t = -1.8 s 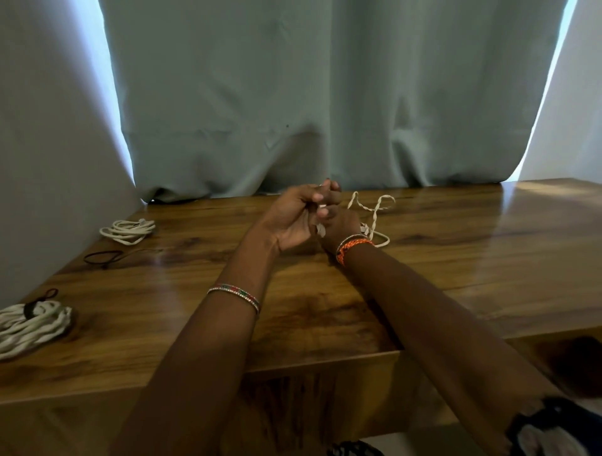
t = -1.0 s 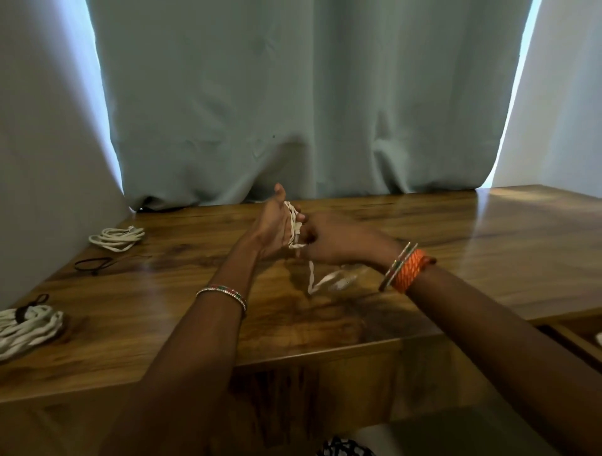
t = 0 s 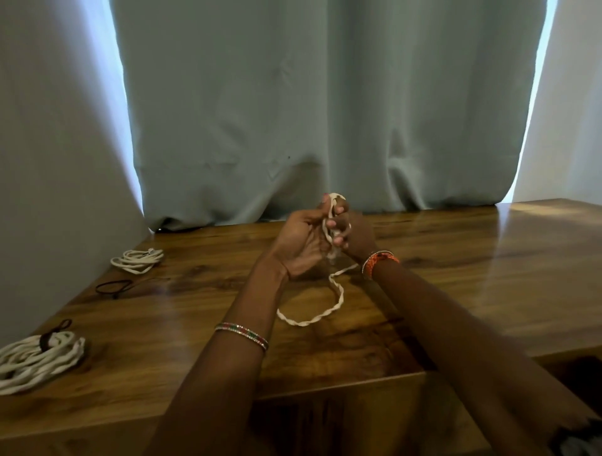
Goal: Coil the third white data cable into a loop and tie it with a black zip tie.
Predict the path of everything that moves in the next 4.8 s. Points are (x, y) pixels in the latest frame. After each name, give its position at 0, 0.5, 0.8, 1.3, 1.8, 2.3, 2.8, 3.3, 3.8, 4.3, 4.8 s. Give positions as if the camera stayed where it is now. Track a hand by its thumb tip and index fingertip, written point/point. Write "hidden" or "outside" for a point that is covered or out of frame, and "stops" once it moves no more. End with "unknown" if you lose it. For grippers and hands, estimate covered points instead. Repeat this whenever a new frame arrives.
white twisted data cable: (332, 230) (301, 229) (297, 245) (337, 247) (327, 250) (327, 247) (365, 262) (343, 245) (328, 244) (324, 252) (309, 212)
left hand: (336, 198)/(341, 211) (229, 227)/(230, 230) (281, 231)/(279, 234) (339, 230)/(343, 243) (302, 205)/(311, 213) (330, 223)/(339, 239) (373, 230)/(377, 258) (334, 212)/(334, 235) (322, 212)/(325, 239) (329, 231)/(330, 239) (293, 188)/(295, 202)
right hand: (321, 225)/(319, 225) (391, 182)/(406, 199) (355, 174)/(354, 162) unknown

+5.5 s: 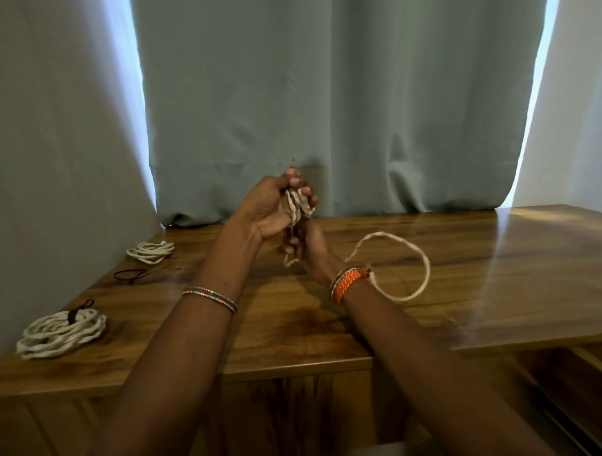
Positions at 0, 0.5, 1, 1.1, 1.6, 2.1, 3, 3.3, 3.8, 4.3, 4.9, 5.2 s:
white twisted data cable: (298, 209) (275, 207) (314, 222) (321, 218) (275, 209) (268, 228) (297, 223) (274, 223) (279, 239) (298, 246) (274, 221) (272, 222)
left hand: (298, 173)/(293, 177) (286, 200)/(288, 214) (312, 194)/(320, 214) (316, 185)/(325, 202) (276, 181)/(273, 182) (267, 202)/(272, 213) (288, 198)/(290, 211) (268, 198)/(269, 208) (282, 221)/(283, 236) (295, 212)/(300, 242) (236, 214)/(245, 217) (245, 214)/(249, 216)
right hand: (294, 218)/(283, 228) (306, 232)/(315, 242) (314, 183)/(312, 197) (311, 203)/(306, 208) (297, 244)/(305, 259) (301, 289)/(303, 287) (312, 213)/(310, 217) (293, 277)/(294, 272) (286, 247)/(288, 245) (291, 209)/(299, 210) (257, 206)/(263, 226) (271, 199)/(267, 220)

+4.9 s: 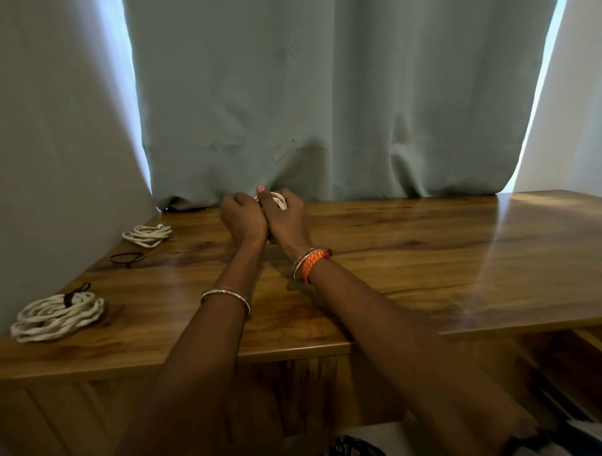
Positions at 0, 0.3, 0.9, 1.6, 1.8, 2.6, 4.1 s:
white twisted data cable: (276, 203) (273, 205) (272, 218) (201, 217) (132, 205) (136, 224) (229, 235)
black zip tie: (126, 259) (126, 259) (126, 259) (126, 259) (126, 259) (205, 253) (249, 219)
left hand: (236, 195)/(246, 199) (246, 196)/(249, 198) (254, 194)/(274, 216) (190, 188)/(202, 204) (119, 168)/(124, 197) (126, 192)/(129, 222) (220, 209)/(226, 229)
right hand: (259, 187)/(264, 208) (272, 180)/(268, 202) (289, 190)/(278, 212) (217, 174)/(198, 197) (186, 204)/(184, 214) (223, 249)/(221, 249) (245, 225)/(246, 229)

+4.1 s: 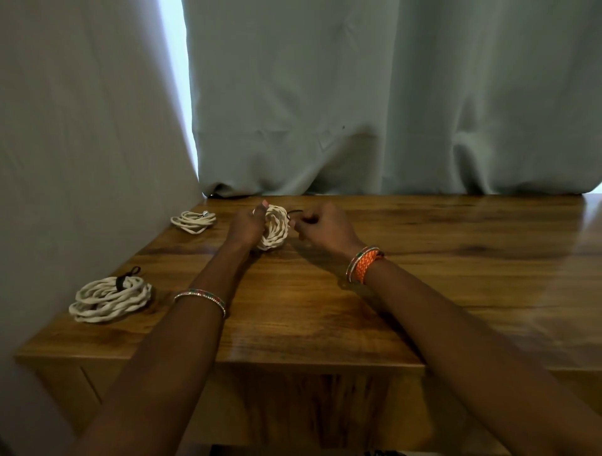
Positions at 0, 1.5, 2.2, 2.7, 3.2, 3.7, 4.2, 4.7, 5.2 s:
white twisted data cable: (273, 228) (269, 230) (275, 227) (281, 236) (293, 241) (297, 231) (299, 236) (333, 226) (314, 217)
black zip tie: (295, 212) (288, 226) (283, 216) (286, 210) (290, 205) (293, 199) (305, 212) (332, 199) (316, 220)
left hand: (265, 199)/(270, 221) (260, 195)/(263, 223) (257, 189)/(265, 217) (275, 207)/(282, 213) (292, 213)/(302, 217) (289, 195)/(297, 208) (298, 201)/(299, 211) (330, 182)/(337, 193) (302, 173)/(296, 192)
right hand: (291, 218)/(291, 222) (298, 220)/(296, 224) (298, 207)/(290, 208) (290, 225)/(278, 211) (298, 232)/(294, 226) (310, 223)/(304, 211) (311, 204)/(315, 203) (331, 188)/(329, 185) (319, 220)/(305, 211)

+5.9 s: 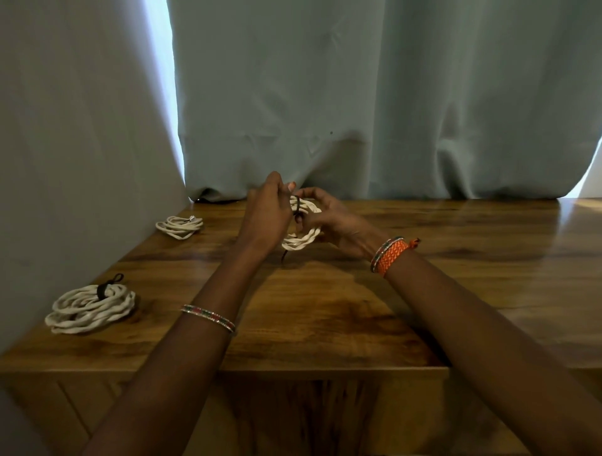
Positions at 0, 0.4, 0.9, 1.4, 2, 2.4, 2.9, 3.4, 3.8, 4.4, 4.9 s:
white twisted data cable: (302, 224) (303, 225) (296, 231) (282, 230) (305, 230) (308, 222) (308, 232) (307, 239) (289, 228) (285, 244) (288, 235)
black zip tie: (296, 212) (297, 211) (298, 219) (285, 207) (310, 197) (308, 196) (310, 209) (308, 225) (286, 215) (290, 232) (291, 217)
left hand: (288, 180)/(281, 197) (288, 183)/(285, 201) (284, 182)/(280, 201) (274, 183)/(270, 201) (298, 181)/(289, 197) (296, 174)/(297, 187) (300, 182)/(294, 199) (304, 191)/(297, 211) (275, 183)/(272, 200) (272, 192)/(276, 214) (278, 189)/(276, 210)
right hand: (298, 228)/(293, 199) (297, 235)/(291, 204) (293, 207)/(289, 192) (288, 217)/(287, 204) (308, 184)/(308, 191) (303, 185)/(309, 195) (299, 210)/(303, 217) (301, 227)/(298, 238) (306, 201)/(298, 201) (289, 215)/(278, 211) (292, 203)/(294, 210)

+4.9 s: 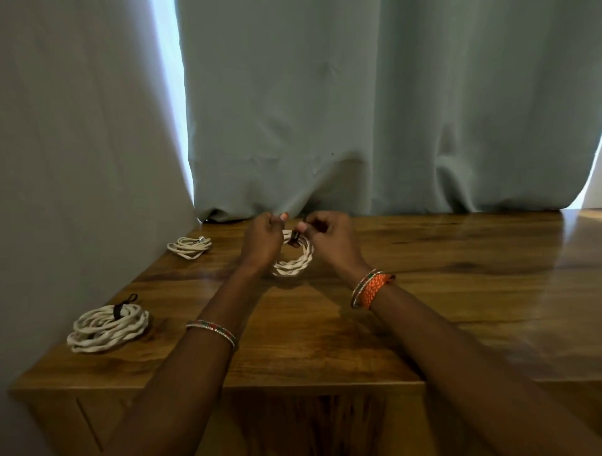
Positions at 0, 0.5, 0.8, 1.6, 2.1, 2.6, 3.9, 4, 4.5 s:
white twisted data cable: (293, 253) (311, 250) (306, 254) (306, 251) (301, 244) stops
black zip tie: (295, 236) (320, 223) (316, 217) (302, 208) (297, 207) (298, 212) stops
left hand: (282, 210)/(281, 230) (307, 220)/(313, 227) (309, 229)/(317, 228) (297, 230)/(304, 226) (291, 214)/(301, 215) (288, 211)/(299, 217) (288, 213)/(293, 214) stops
right hand: (297, 223)/(298, 230) (318, 212)/(318, 215) (319, 207)/(313, 222) (308, 209)/(307, 213) (305, 207)/(304, 210) (302, 213)/(307, 215) stops

